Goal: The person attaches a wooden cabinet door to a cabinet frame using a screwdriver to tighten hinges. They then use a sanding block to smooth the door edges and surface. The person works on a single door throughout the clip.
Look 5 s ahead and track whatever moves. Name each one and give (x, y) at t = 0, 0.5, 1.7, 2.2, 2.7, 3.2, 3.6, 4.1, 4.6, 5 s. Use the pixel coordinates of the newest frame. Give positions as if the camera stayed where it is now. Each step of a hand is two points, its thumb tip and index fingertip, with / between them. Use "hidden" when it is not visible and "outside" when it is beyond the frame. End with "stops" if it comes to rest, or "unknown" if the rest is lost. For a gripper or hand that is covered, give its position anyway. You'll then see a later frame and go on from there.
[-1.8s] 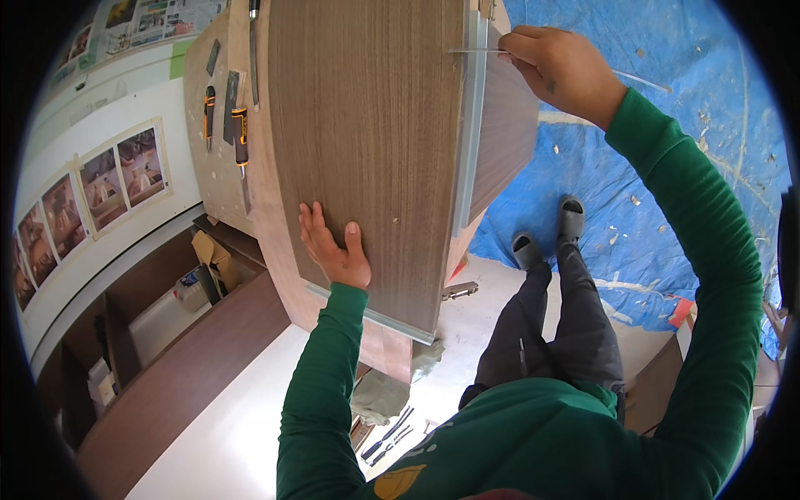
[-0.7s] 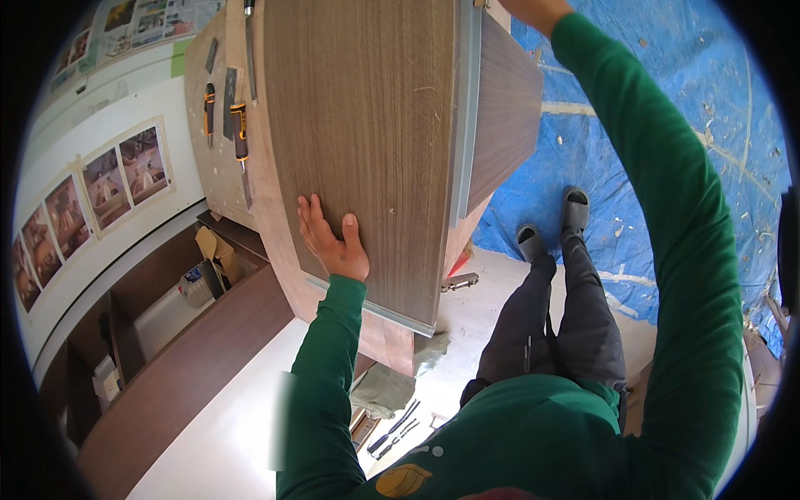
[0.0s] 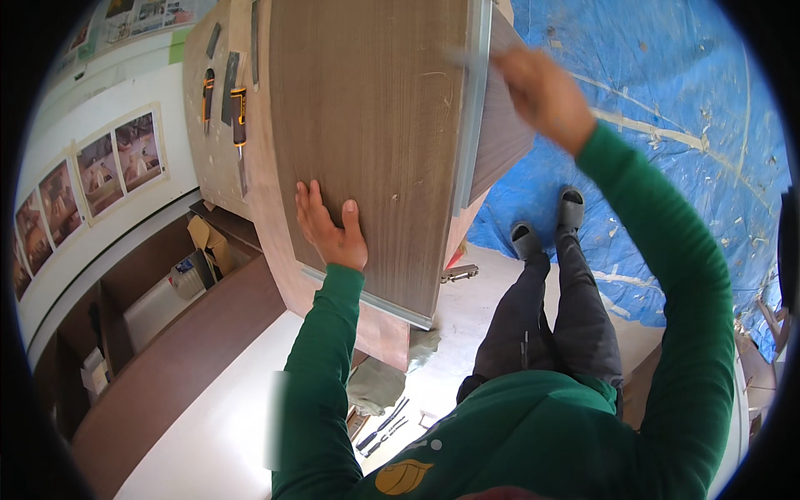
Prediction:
long flat steel scraper blade: (481, 60) (477, 104) (502, 121) (492, 183) (530, 225) (649, 248) (660, 260) (687, 282) (677, 305) (700, 276)
left hand: (350, 202)/(314, 181) (353, 196)/(315, 175) (356, 198)/(317, 179) (356, 194)/(316, 175) (370, 198)/(327, 170) (528, 310)/(511, 266) (463, 215)/(425, 175) (663, 135)/(653, 81) (324, 171)/(288, 179) (570, 8)/outside
right hand: (515, 87)/(494, 68) (502, 125)/(485, 109) (516, 149)/(504, 130) (504, 208)/(487, 189) (533, 229)/(528, 219) (647, 258)/(647, 262) (657, 270)/(656, 275) (683, 292)/(680, 298) (670, 313)/(666, 320) (694, 287)/(688, 295)

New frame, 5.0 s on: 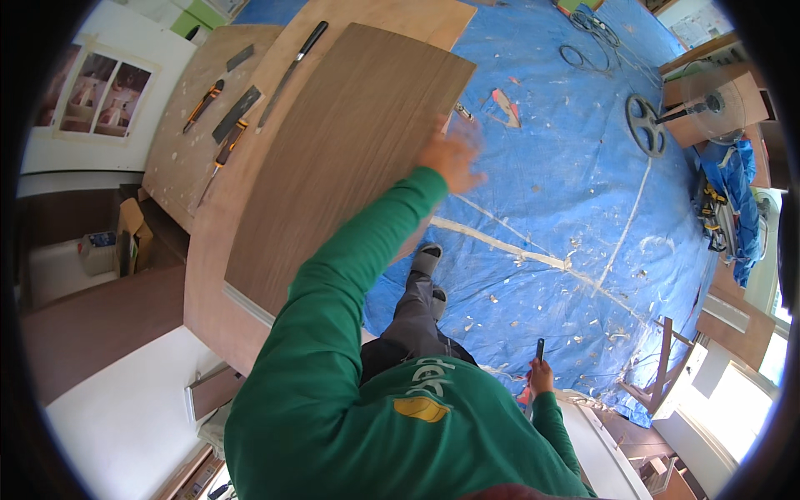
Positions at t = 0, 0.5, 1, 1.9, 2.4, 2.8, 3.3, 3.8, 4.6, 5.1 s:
long flat steel scraper blade: (540, 352) (496, 242) (450, 192) (425, 168) (469, 123) (503, 87) (432, 151) (453, 108) (429, 149) (444, 123)
left hand: (480, 171)/(477, 133) (412, 89)/(400, 58) (413, 90)/(406, 63) (408, 89)/(403, 64) unknown
right hand: (534, 360)/(530, 366) (491, 249)/(489, 255) (454, 160)/(443, 173) (424, 171)/(430, 170) (465, 123)/(464, 125) (502, 93)/(490, 95) (442, 155)/(447, 148) (457, 116)/(462, 111) (433, 152)/(446, 151) (451, 125)/(460, 128)

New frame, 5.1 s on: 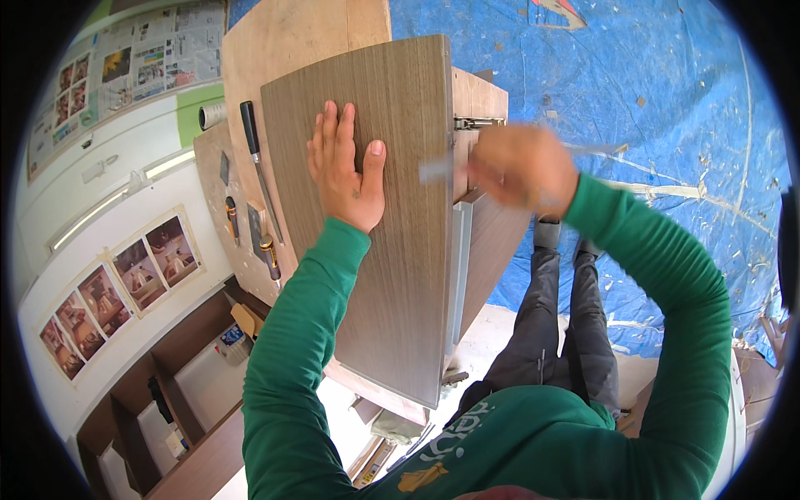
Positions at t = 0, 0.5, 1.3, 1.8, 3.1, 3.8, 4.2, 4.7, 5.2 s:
long flat steel scraper blade: (455, 169) (487, 37) outside (454, 162) (569, 112) (602, 150) (576, 103) (458, 120) (488, 71)
right hand: (467, 166)/(486, 160) (469, 44)/(490, 46) (473, 7)/(500, 13) (464, 173)/(484, 161) (560, 79)/(553, 91) (615, 65)/(600, 69) (562, 76)/(550, 82) (466, 129)/(482, 109) (462, 77)/(483, 75)

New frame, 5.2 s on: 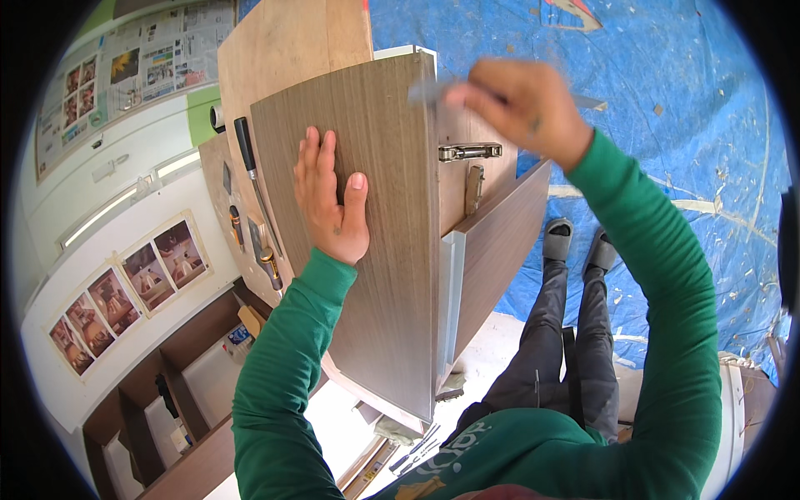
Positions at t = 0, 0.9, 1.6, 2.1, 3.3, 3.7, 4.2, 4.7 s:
long flat steel scraper blade: (481, 91) (481, 48) outside (604, 46) (453, 154) (443, 147) (445, 122) (477, 41)
left hand: (354, 174)/(328, 133) (362, 177)/(332, 136) (367, 169)/(338, 129) (375, 165)/(342, 125) (361, 160)/(334, 127) stops
right hand: (449, 100)/(477, 94) (444, 74)/(478, 64) (429, 37)/(460, 32) (606, 59)/(610, 70) (455, 170)/(499, 169) (445, 163)/(496, 166) (445, 139)/(496, 136) (470, 53)/(533, 63)

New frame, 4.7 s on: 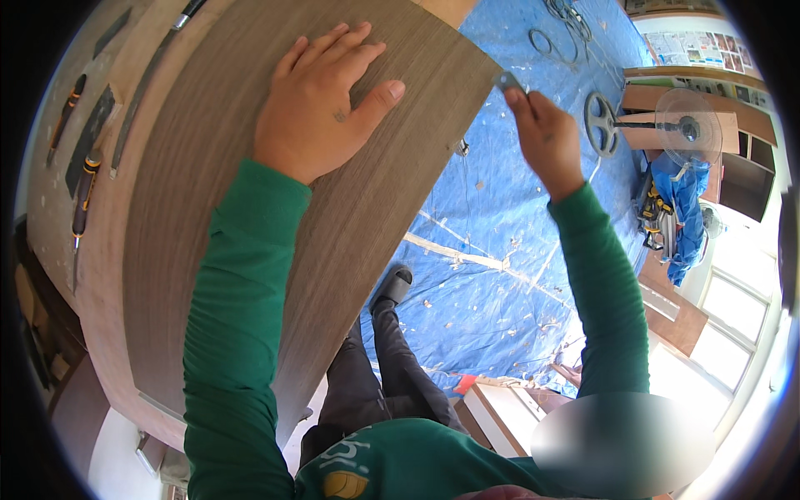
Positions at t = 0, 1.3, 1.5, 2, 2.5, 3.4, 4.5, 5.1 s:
long flat steel scraper blade: (514, 87) (538, 143) (546, 148) (510, 81) (482, 114) (495, 108) (479, 121) (462, 153)
right hand: (510, 90)/(527, 119) (508, 103)/(509, 111) (537, 90)/(531, 105) (509, 94)/(502, 103) (497, 128)/(493, 124) (506, 127)/(505, 120) (488, 145)/(486, 137) (478, 168)/(472, 161)

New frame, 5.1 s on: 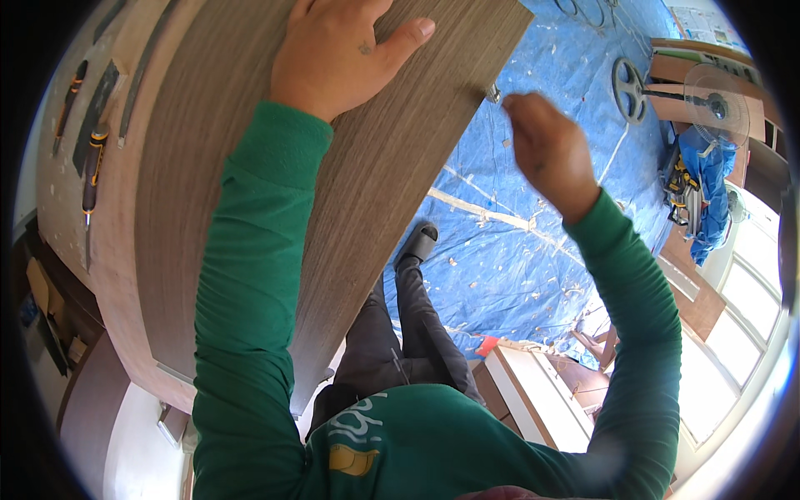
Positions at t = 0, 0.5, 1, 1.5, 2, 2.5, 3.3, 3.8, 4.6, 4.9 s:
long flat steel scraper blade: (498, 99) (472, 156) (514, 149) (440, 156) (478, 104) (501, 76) (507, 220) (393, 235) (476, 286) (506, 190)
left hand: (423, 25)/outside (423, 27)/outside (419, 25)/outside (415, 22)/outside (413, 19)/outside (416, 25)/outside (411, 24)/outside (416, 21)/outside (442, 50)/outside (446, 158)/(475, 97)
right hand: (514, 115)/(508, 106) (481, 174)/(477, 163) (513, 70)/(509, 79) (454, 168)/(455, 158) (469, 123)/(467, 124) (503, 100)/(503, 87) (445, 241)/(431, 221) (413, 249)/(406, 232) (416, 299)/(409, 286) (496, 200)/(481, 196)

